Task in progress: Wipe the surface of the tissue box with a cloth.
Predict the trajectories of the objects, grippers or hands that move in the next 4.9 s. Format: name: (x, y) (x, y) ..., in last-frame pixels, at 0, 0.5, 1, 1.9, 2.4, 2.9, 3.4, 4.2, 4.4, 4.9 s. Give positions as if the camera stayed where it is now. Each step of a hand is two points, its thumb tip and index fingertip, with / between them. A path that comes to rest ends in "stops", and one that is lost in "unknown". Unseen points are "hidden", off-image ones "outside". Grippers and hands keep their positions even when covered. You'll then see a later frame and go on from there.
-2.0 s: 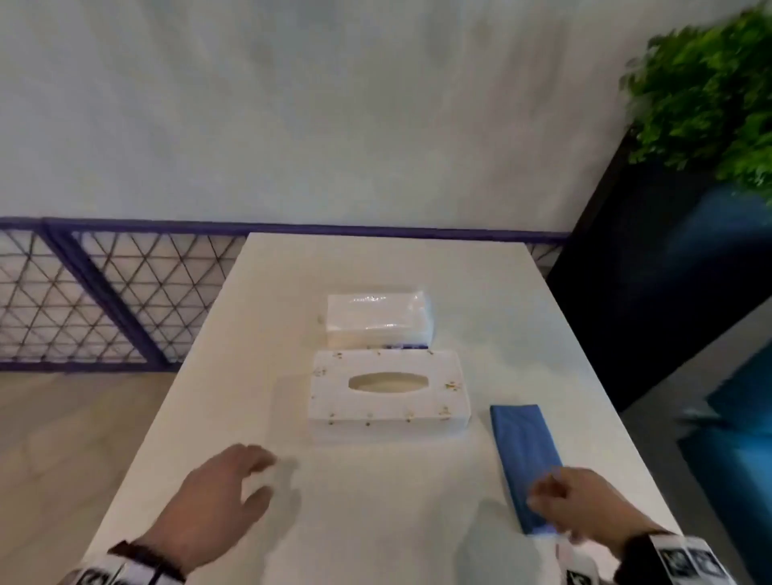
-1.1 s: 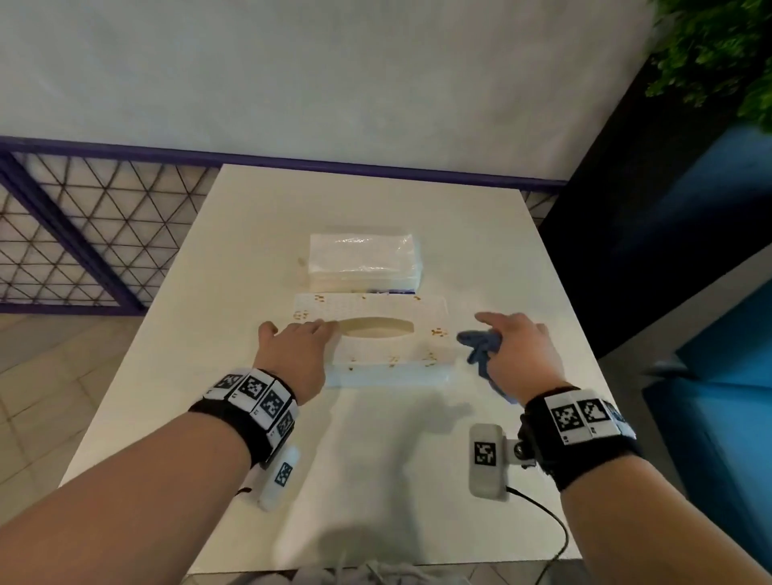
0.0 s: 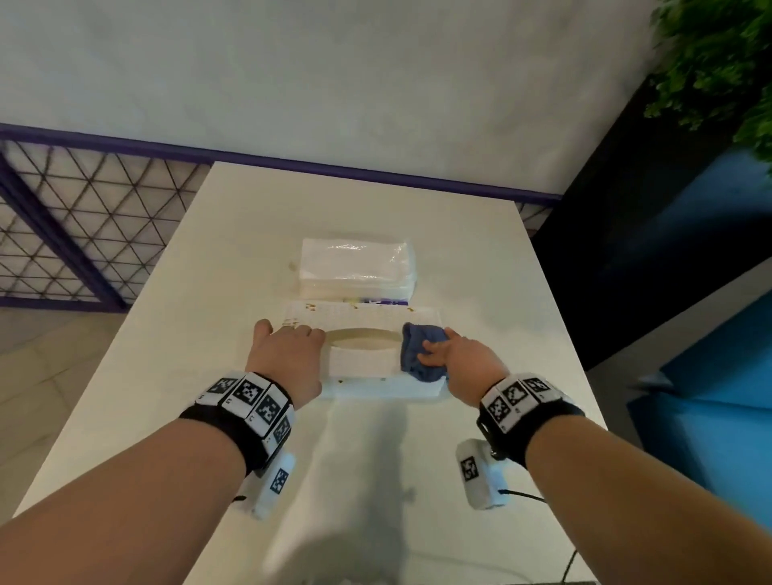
white tissue box cover: (362, 347) (366, 349) (359, 342) (358, 337) (360, 339) (364, 348) (349, 364) (369, 385) stops
blue cloth: (423, 351) (446, 343) (422, 335) (416, 317) (413, 327) (417, 353) (467, 344) (393, 376) (403, 343) (395, 365)
left hand: (313, 373)/(320, 342) (311, 379)/(321, 328) (366, 392)/(377, 343) (347, 371)/(375, 355) (352, 368)/(377, 353) (345, 377)/(382, 350) (385, 393)/(363, 379) (357, 451)/(358, 354) (346, 458)/(354, 354) (358, 448)/(357, 347)
right hand: (448, 369)/(418, 353) (462, 361)/(444, 336) (412, 361)/(410, 324) (407, 335)/(406, 303) (396, 355)/(390, 330) (415, 372)/(406, 354) (473, 346)/(458, 333) (380, 400)/(380, 358) (389, 361)/(393, 329) (384, 387)/(384, 351)

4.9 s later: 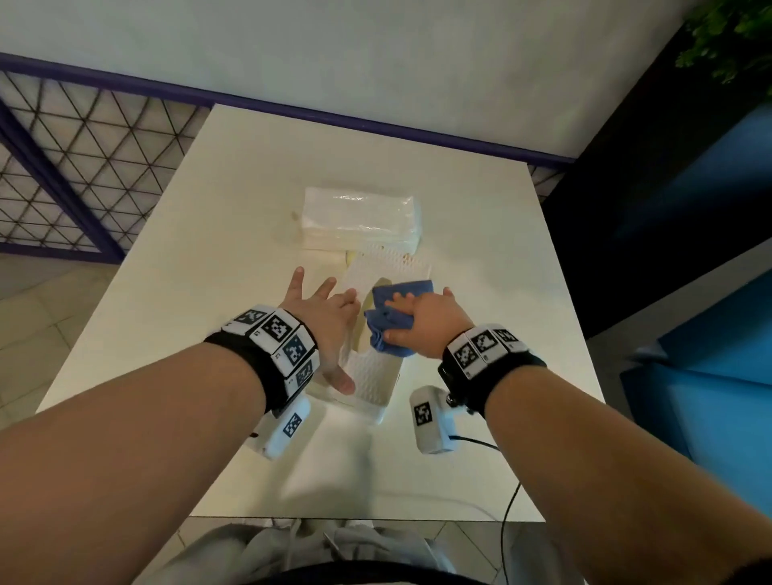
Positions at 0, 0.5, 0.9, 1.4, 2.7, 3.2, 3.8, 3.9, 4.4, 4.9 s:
white tissue box cover: (368, 335) (369, 329) (373, 326) (373, 326) (371, 329) (371, 327) (360, 338) (359, 334) (353, 336) (347, 337)
blue cloth: (396, 314) (404, 295) (407, 270) (404, 266) (397, 312) (402, 365) (413, 306) (405, 300) (401, 300) (392, 301)
left hand: (357, 389)/(359, 295) (356, 390)/(358, 295) (352, 390)/(356, 296) (351, 388)/(355, 296) (354, 386)/(358, 296) (345, 392)/(360, 297) (335, 379)/(334, 295) stops
right hand: (384, 334)/(386, 301) (389, 316)/(398, 283) (396, 288)/(407, 255) (393, 284)/(402, 248) (382, 329)/(389, 290) (395, 369)/(380, 347) (417, 301)/(420, 283) (401, 305)/(412, 275) (396, 304)/(410, 272) (375, 309)/(377, 282)

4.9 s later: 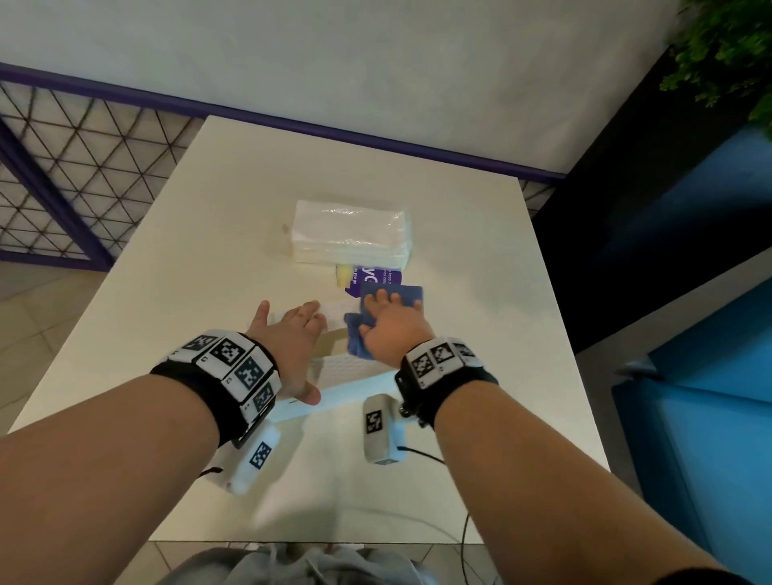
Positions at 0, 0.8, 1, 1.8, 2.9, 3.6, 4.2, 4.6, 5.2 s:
white tissue box cover: (334, 353) (335, 355) (347, 348) (339, 349) (362, 343) (364, 347) (362, 352) (363, 348) (409, 231)
blue cloth: (380, 317) (390, 319) (303, 336) (306, 345) (302, 348) (319, 336) (445, 310) (497, 365) (378, 306)
left hand: (317, 397)/(320, 313) (283, 406)/(260, 316) (283, 407)/(261, 338) (281, 405)/(254, 330) (299, 402)/(270, 337) (301, 405)/(269, 337) (322, 377)/(292, 310) (339, 364)/(361, 342) (384, 272)/(395, 262)
right hand: (363, 325)/(365, 297) (383, 328)/(376, 297) (293, 352)/(284, 322) (291, 364)/(283, 326) (281, 370)/(272, 334) (306, 362)/(294, 320) (453, 292)/(448, 286) (519, 345)/(503, 332) (383, 289)/(398, 233)

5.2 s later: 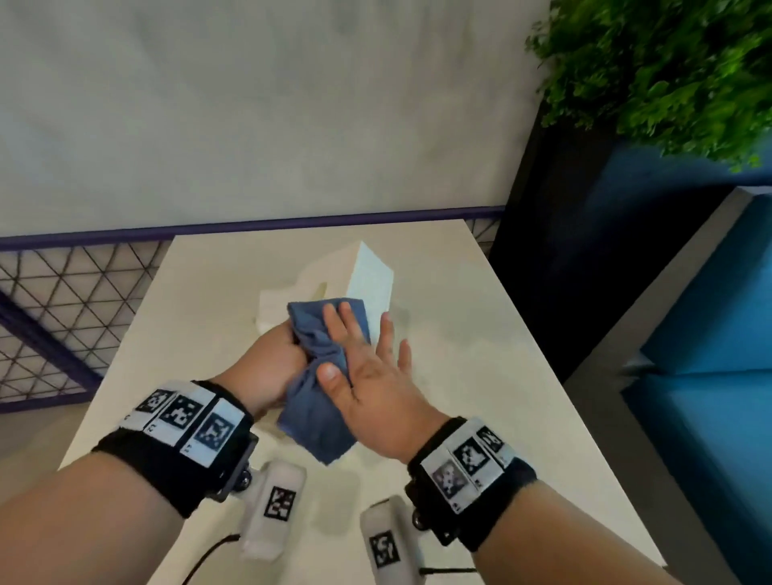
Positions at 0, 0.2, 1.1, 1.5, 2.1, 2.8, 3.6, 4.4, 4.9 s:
white tissue box cover: (344, 302) (333, 353) (316, 327) (334, 386) (252, 368) (314, 329) (298, 347) (293, 353) (280, 347)
blue cloth: (321, 380) (370, 310) (321, 393) (387, 324) (358, 364) (302, 344) (334, 331) (355, 352) (314, 346)
left hand: (329, 345)/(340, 332) (323, 335)/(331, 313) (298, 337)/(310, 317) (318, 384)/(329, 342) (339, 449)/(331, 343) (312, 380)/(272, 318) (306, 392)/(270, 321) (288, 410)/(251, 329) (294, 401)/(266, 292)
right hand: (321, 363)/(327, 309) (370, 294)/(385, 257) (299, 396)/(297, 336) (386, 280)/(394, 263) (358, 322)/(365, 331) (282, 312)/(267, 284) (321, 303)/(337, 272) (344, 295)/(336, 274) (280, 393)/(276, 281)

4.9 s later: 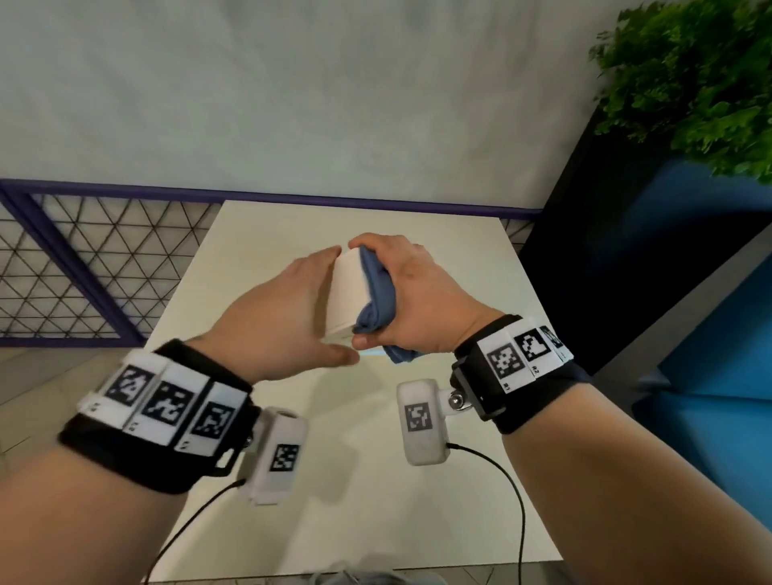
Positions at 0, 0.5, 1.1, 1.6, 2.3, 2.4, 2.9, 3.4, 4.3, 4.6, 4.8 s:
white tissue box cover: (349, 299) (363, 316) (359, 319) (359, 322) (383, 324) (384, 324) (345, 325) (329, 314) (334, 311) (353, 328) (314, 355)
blue cloth: (379, 302) (443, 307) (438, 316) (429, 320) (335, 325) (337, 330) (450, 313) (351, 282) (398, 296) (431, 313) (472, 371)
white tissue box base tray: hidden hidden hidden hidden hidden hidden (349, 356) (353, 334) (359, 297) (387, 313) hidden
left hand: (356, 347)/(340, 250) (320, 365)/(300, 295) (325, 364)/(303, 296) (325, 361)/(308, 295) (337, 341)/(316, 295) (327, 352)/(314, 294) (261, 381)/(269, 302) (353, 343)/(330, 286) (325, 357)/(306, 295) (330, 365)/(325, 304) (331, 377)/(333, 335)
right hand: (347, 337)/(352, 241) (439, 284)/(440, 258) (441, 284)/(450, 271) (420, 295)/(425, 273) (327, 307)/(329, 267) (329, 311)/(326, 269) (427, 340)/(434, 257) (327, 329)/(331, 242) (394, 267)/(407, 244) (437, 306)/(441, 277) (469, 351)/(467, 316)

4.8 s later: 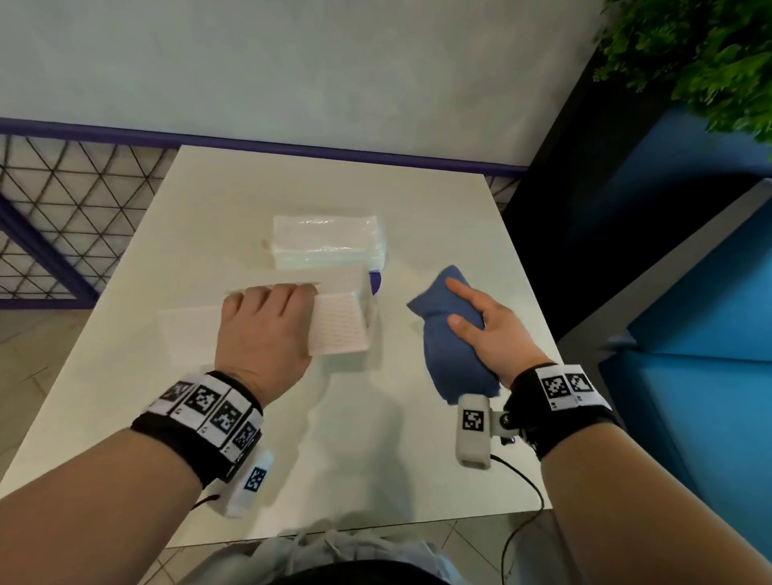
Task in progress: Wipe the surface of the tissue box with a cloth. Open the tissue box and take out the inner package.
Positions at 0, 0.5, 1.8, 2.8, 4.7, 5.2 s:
white tissue box cover: (283, 320) (296, 331) (280, 307) (292, 309) hidden (443, 252)
blue cloth: (455, 338) (457, 388) (446, 391) stops
left hand: (303, 343)/(305, 298) (315, 400)/(335, 346) (309, 354)/(299, 334) (312, 355)/(306, 321) unknown
right hand: (451, 314)/(449, 278) (462, 395)/(448, 349) (311, 342)/(306, 265) (321, 340)/(310, 274) unknown

